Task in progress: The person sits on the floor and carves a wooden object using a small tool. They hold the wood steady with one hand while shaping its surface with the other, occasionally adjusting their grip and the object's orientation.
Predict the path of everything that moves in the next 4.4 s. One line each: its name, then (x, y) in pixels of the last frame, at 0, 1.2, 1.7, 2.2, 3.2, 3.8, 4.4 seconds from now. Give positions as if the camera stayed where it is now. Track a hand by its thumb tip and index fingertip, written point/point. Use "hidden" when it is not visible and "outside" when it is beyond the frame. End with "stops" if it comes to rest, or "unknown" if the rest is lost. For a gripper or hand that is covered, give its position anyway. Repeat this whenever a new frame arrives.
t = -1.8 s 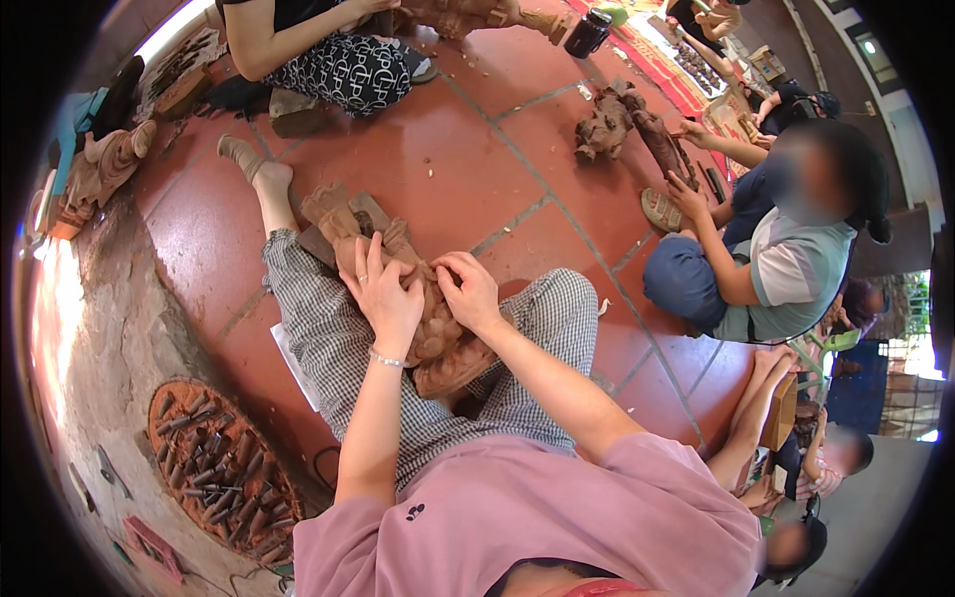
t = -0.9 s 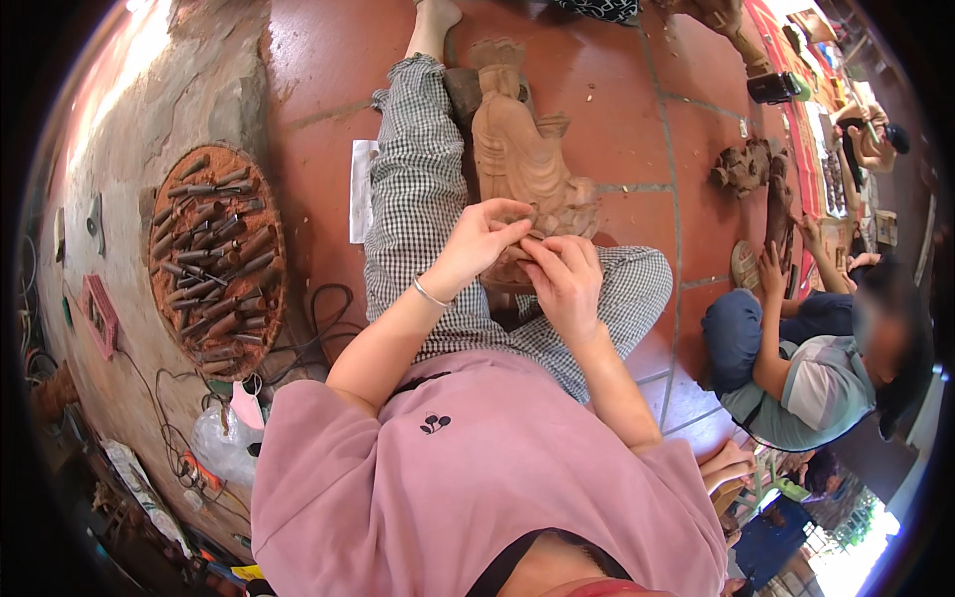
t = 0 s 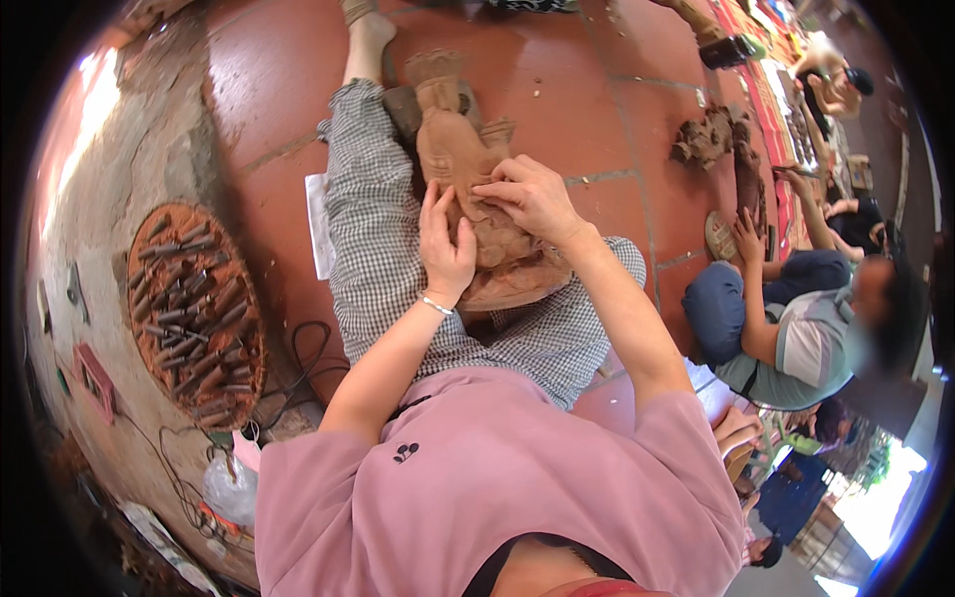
small thin carving tool: (482, 185) (491, 188) (486, 187) (484, 184) (491, 204) (470, 195) (484, 209)
right hand: (494, 203)/(481, 189) (499, 208)/(491, 195) (495, 207)/(483, 197) (494, 200)/(481, 191) (503, 219)/(497, 211) (481, 214)/(478, 209) (493, 227)/(495, 219)

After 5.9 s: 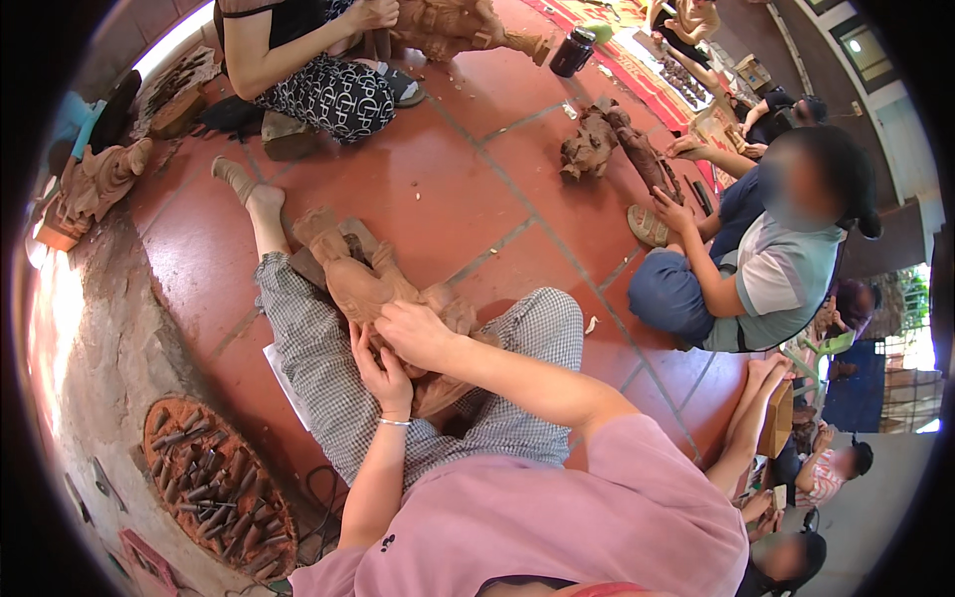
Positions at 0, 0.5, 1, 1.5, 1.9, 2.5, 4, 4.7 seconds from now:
right hand: (391, 342)/(389, 332) (397, 347)/(396, 336) (394, 340)/(395, 332) (407, 341)/(409, 331) (406, 343)/(407, 333) (390, 338)/(391, 329) (399, 346)/(401, 336) (401, 341)/(403, 333)

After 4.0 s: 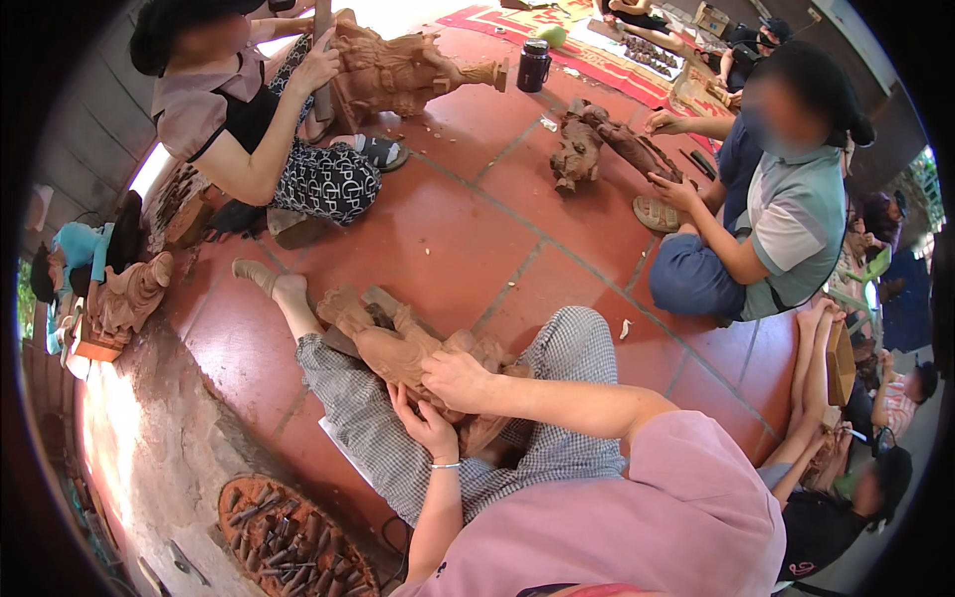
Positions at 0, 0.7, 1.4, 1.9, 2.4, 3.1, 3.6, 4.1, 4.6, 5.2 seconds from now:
small thin carving tool: hidden hidden (429, 378) (435, 378) (422, 379) (430, 376) (413, 375) (444, 344) (429, 380) (427, 385)
right hand: (437, 395)/(437, 386) (437, 390)/(438, 382) (440, 381)/(438, 375) (442, 384)/(447, 377) (424, 379)/(430, 374) (432, 380)/(437, 375) (417, 377)/(423, 373) (452, 350)/(454, 346) (433, 380)/(431, 376) (428, 383)/(433, 379)

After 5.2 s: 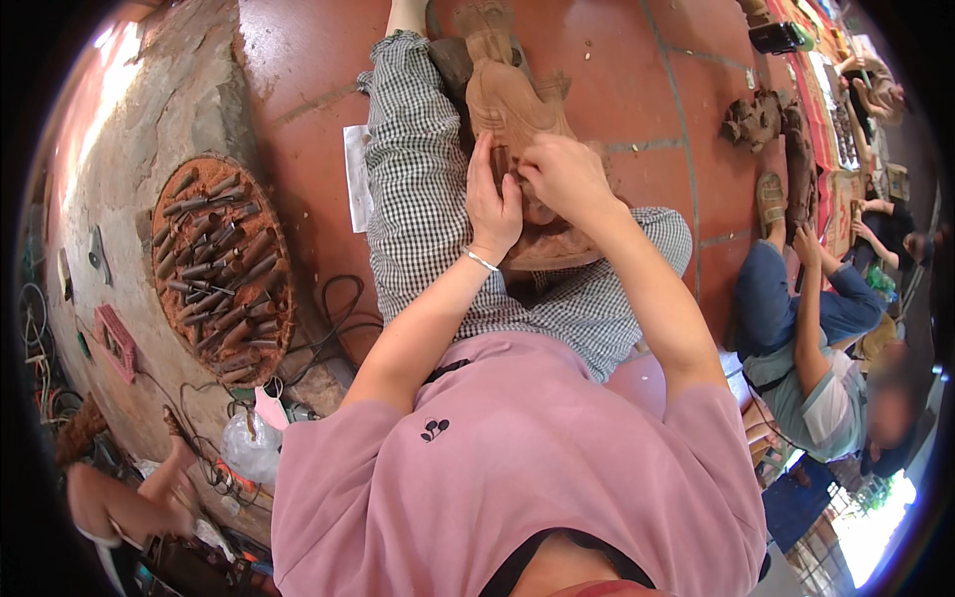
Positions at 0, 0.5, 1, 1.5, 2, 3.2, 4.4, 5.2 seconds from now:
small thin carving tool: (519, 164) (551, 122) (520, 164) (520, 156) (512, 154) (511, 141) (529, 143) (523, 139)
right hand: (523, 164)/(530, 164) (555, 132)/(561, 126) (526, 168)/(534, 163) (523, 160)/(540, 138) (522, 161)/(531, 151) (507, 146)/(525, 139) (518, 156)/(538, 146) (517, 148)/(533, 142)

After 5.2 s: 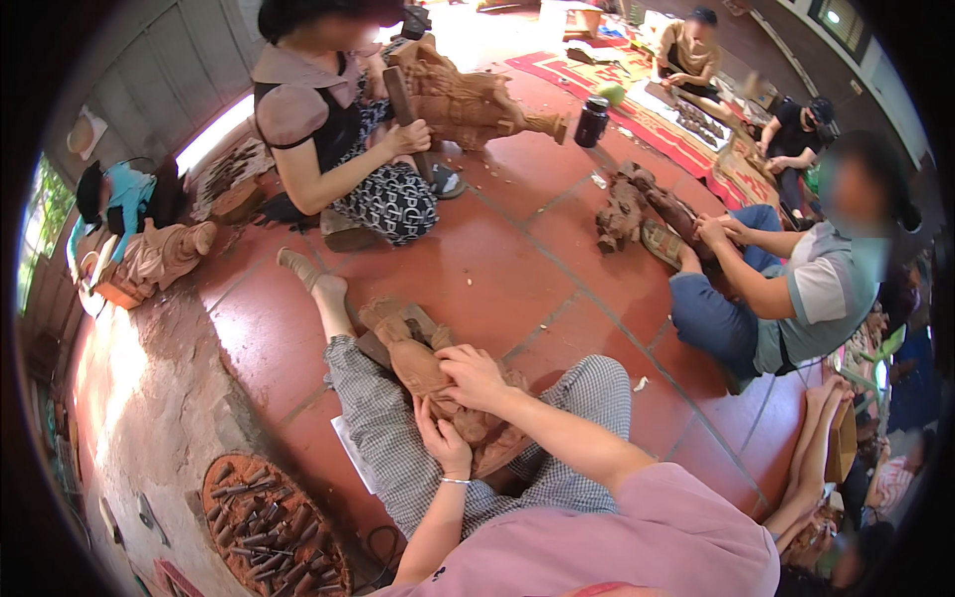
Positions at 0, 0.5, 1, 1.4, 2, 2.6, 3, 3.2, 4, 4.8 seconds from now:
small thin carving tool: (446, 384) (440, 384) (455, 380) (450, 383) (442, 387) (458, 378) (442, 378) (443, 375) (432, 377) (426, 368)
right hand: (446, 392)/(454, 382) (440, 392)/(449, 381) (450, 394)/(459, 378) (446, 395)/(454, 380) (441, 396)/(455, 383) (459, 392)/(466, 377) (444, 383)/(449, 372) (444, 379)/(450, 368) (433, 378)/(441, 368) (427, 371)/(438, 363)

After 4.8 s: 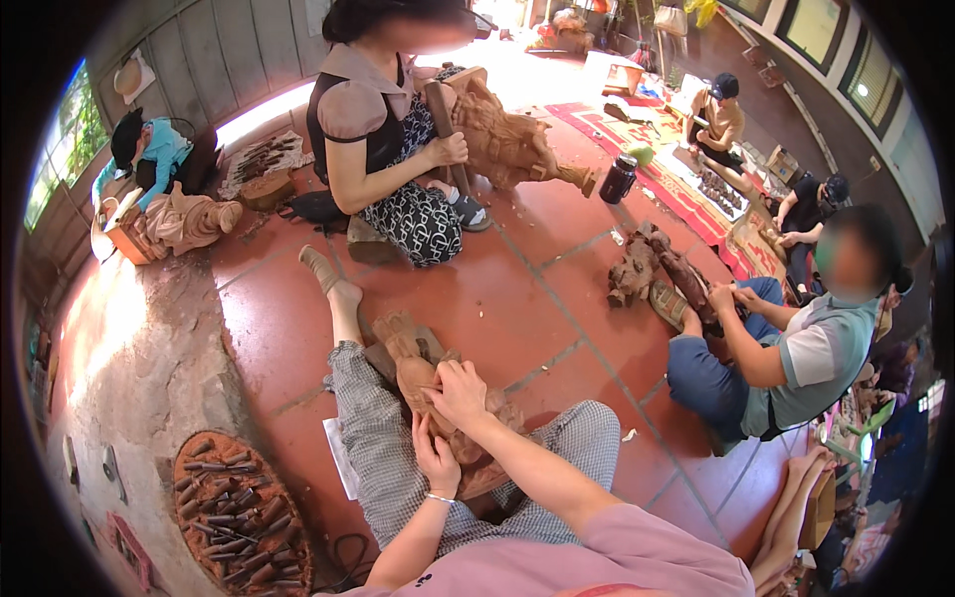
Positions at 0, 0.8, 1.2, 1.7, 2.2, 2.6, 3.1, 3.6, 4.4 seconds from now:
small thin carving tool: (430, 388) (443, 405) (459, 396) (480, 384) (462, 391) (448, 393) (446, 395) (466, 386) (469, 423)
left hand: (439, 437)/(427, 415) (441, 436)/(429, 414) (440, 437)/(429, 415) (443, 436)/(431, 413) (444, 438)/(432, 414) (441, 437)/(429, 413) (443, 436)/(430, 414) (445, 434)/(432, 413) (467, 433)/(467, 423)
right hand: (431, 392)/(443, 386) (441, 407)/(454, 399) (447, 409)/(458, 400) (475, 390)/(482, 384) (460, 399)/(476, 385) (446, 399)/(459, 387) (439, 396)/(455, 386) (463, 385)/(477, 381) (469, 429)/(471, 413)

